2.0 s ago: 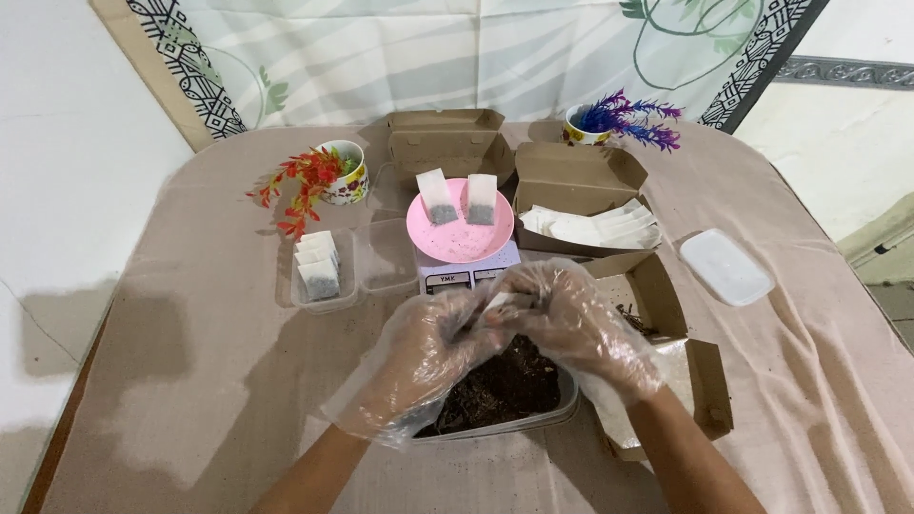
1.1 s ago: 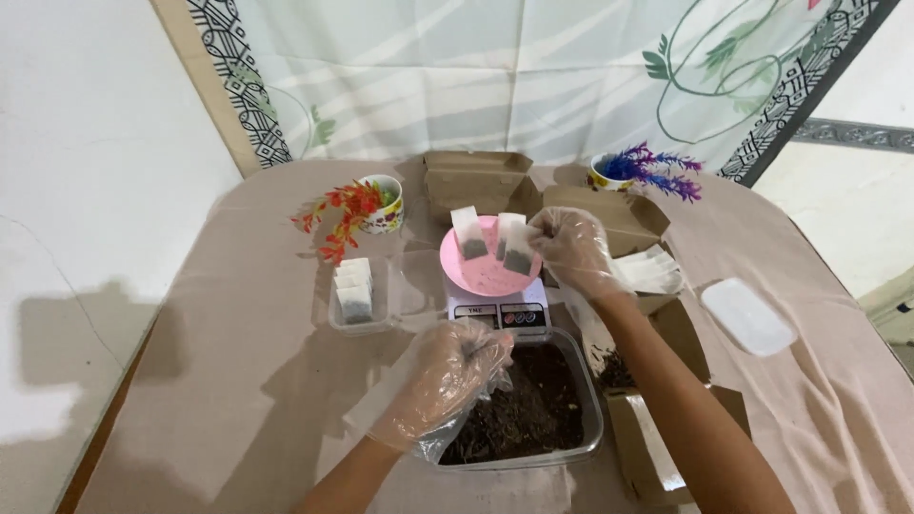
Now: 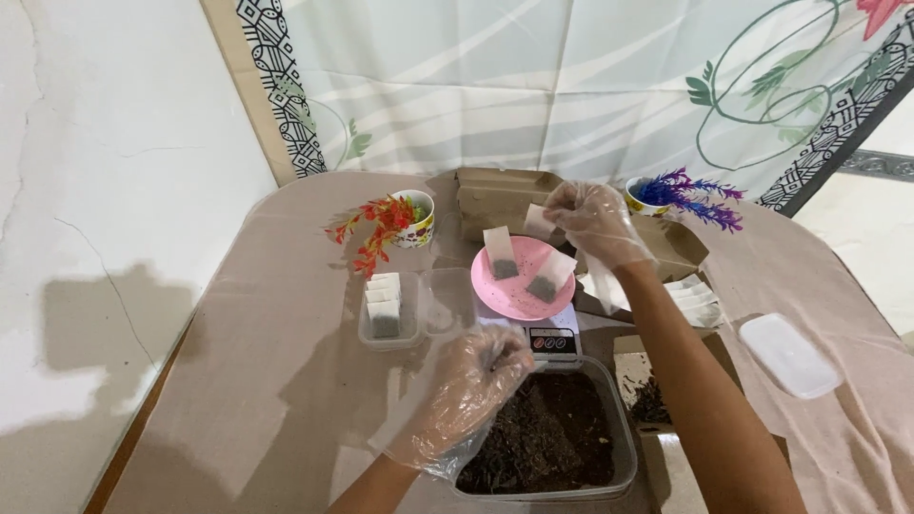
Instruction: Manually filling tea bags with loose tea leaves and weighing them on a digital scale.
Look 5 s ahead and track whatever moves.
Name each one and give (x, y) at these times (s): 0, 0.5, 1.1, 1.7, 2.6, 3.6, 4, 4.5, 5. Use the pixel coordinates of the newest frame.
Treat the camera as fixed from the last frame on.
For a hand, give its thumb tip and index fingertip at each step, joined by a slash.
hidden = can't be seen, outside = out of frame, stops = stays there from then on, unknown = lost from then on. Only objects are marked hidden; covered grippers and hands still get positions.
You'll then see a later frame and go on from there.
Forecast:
filled white tea bag: (541, 223) (529, 343) (545, 333) (551, 345) (557, 370) (558, 366) (558, 357) (549, 360) (554, 351)
left hand: (505, 345)/(515, 368) (540, 359)/(539, 346) (533, 345)/(500, 372) (548, 353)/(556, 336) (538, 353)/(535, 348) (539, 357)/(539, 350) (550, 367)/(551, 345) (547, 366)/(547, 353) (560, 372)/(559, 364)
right hand: (546, 216)/(546, 220) (543, 332)/(544, 344) (549, 346)/(565, 335) (547, 352)/(551, 338) (554, 348)/(555, 354) (558, 352)/(561, 343) (554, 358)/(553, 338) (562, 348)/(549, 345) (553, 346)/(557, 352)

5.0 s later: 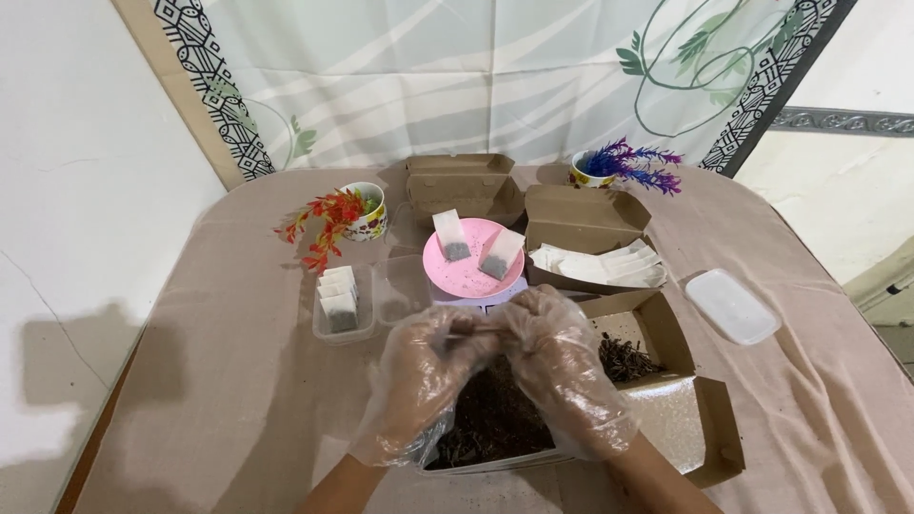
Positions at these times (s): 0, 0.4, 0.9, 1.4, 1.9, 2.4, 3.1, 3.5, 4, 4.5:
left hand: (496, 339)/(496, 331) (460, 337)/(477, 340) (272, 241)/(310, 284) (228, 241)/(271, 285) (236, 238)/(267, 285) (238, 237)/(260, 284) (248, 239)/(260, 291) (302, 252)/(316, 279) (375, 288)/(371, 276) (438, 299)/(455, 304)
right hand: (498, 318)/(502, 323) (506, 296)/(509, 303) (353, 295)/(353, 283) (341, 310)/(339, 298) (355, 349)/(351, 331) (352, 341)/(347, 322) (349, 323)/(339, 305) (393, 312)/(390, 313) (567, 252)/(573, 258) (579, 253)/(584, 262)

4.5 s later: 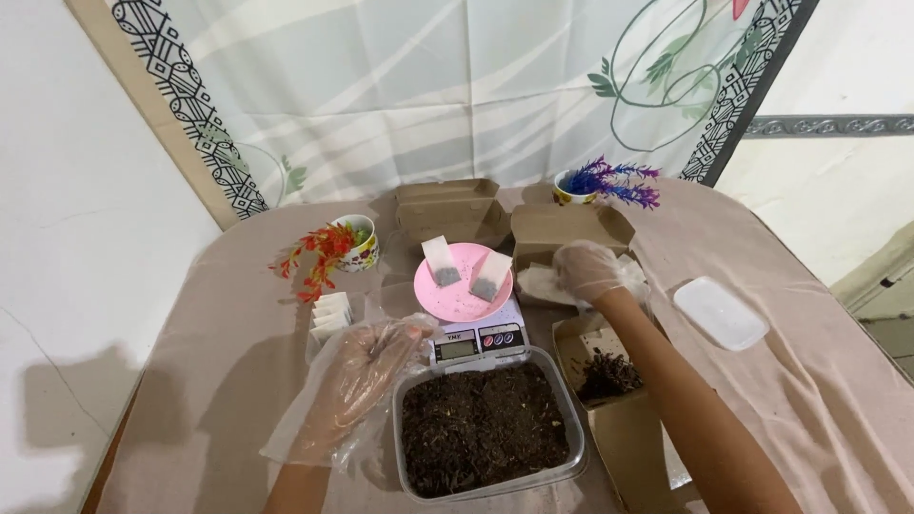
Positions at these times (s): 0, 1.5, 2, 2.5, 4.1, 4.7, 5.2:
empty white tea bag: (547, 284) (503, 359) (460, 334) (461, 354) (470, 321) (470, 339) (487, 355)
left hand: (416, 332)/(435, 334) (450, 338)/(471, 314) (435, 308)/(441, 310) (417, 305)/(421, 310) (447, 324)/(472, 312) (472, 318)/(471, 339) (496, 337)/(493, 346)
right hand: (560, 272)/(564, 280) (518, 311)/(504, 317) (484, 390)/(482, 388) (466, 337)/(468, 288) (477, 344)/(489, 339) (486, 329)/(499, 304) (492, 342)/(495, 324)

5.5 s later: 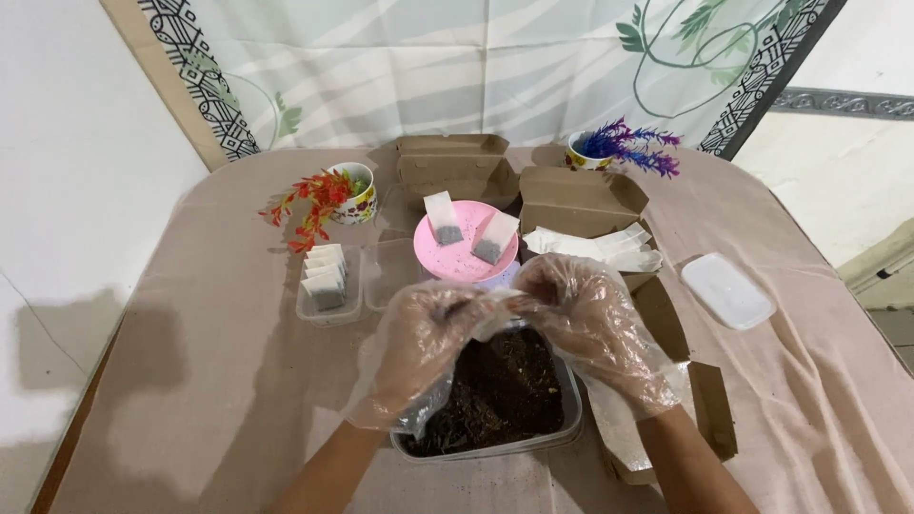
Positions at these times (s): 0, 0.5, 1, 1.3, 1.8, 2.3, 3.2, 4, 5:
empty white tea bag: (496, 310) (447, 273) stops
left hand: (491, 304)/(492, 306) (451, 257)/(439, 294) (455, 259)/(433, 296) (452, 258)/(428, 299) (456, 261)/(441, 290) (452, 260)/(435, 295) (453, 261)/(434, 298) (452, 261)/(429, 297) (451, 261)/(421, 300)
right hand: (521, 305)/(514, 313) (508, 348)/(508, 353) (537, 350)/(522, 345) (514, 357)/(504, 361) (528, 367)/(520, 368) (526, 356)/(513, 356) (531, 352)/(512, 348) (536, 354)/(524, 353) (534, 362)/(519, 358)

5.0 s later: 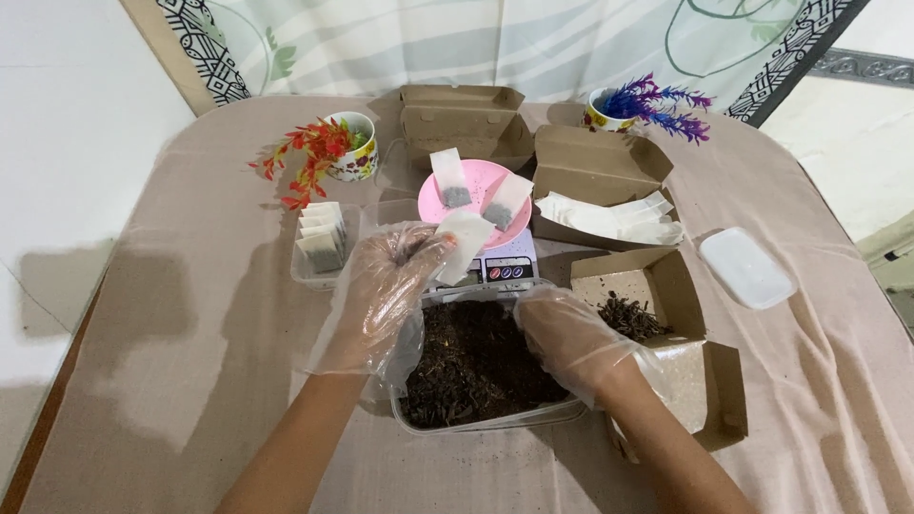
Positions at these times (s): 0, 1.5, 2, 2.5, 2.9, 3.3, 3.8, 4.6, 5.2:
right hand: (542, 336)/(525, 332) (531, 316)/(534, 330) (647, 300)/(662, 311) (535, 368)/(524, 353) (537, 344)/(519, 330) (539, 341)/(516, 327) (536, 339)/(517, 329) (517, 331)/(508, 335) (513, 316)/(500, 328)

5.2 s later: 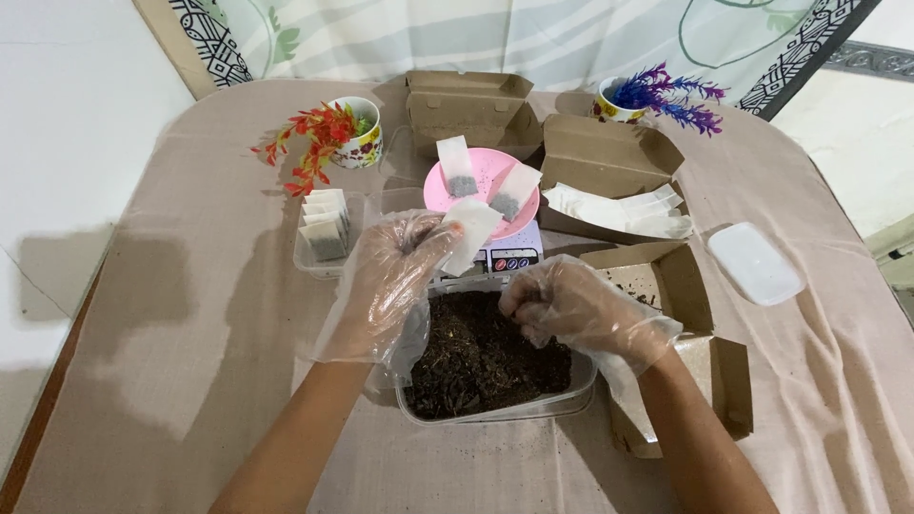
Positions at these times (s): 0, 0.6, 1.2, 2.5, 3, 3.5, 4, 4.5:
left hand: (471, 214)/(441, 255) (458, 228)/(464, 247) (468, 220)/(439, 259) (461, 224)/(456, 244) (467, 215)/(437, 250) (469, 218)/(433, 254) (464, 220)/(439, 254) (454, 224)/(439, 258)
right hand: (520, 307)/(507, 319) (650, 268)/(643, 282) (520, 319)/(513, 326) (583, 287)/(566, 286) (516, 321)/(513, 324) (513, 323)/(500, 329) (512, 308)/(508, 320) (685, 275)/(663, 271)

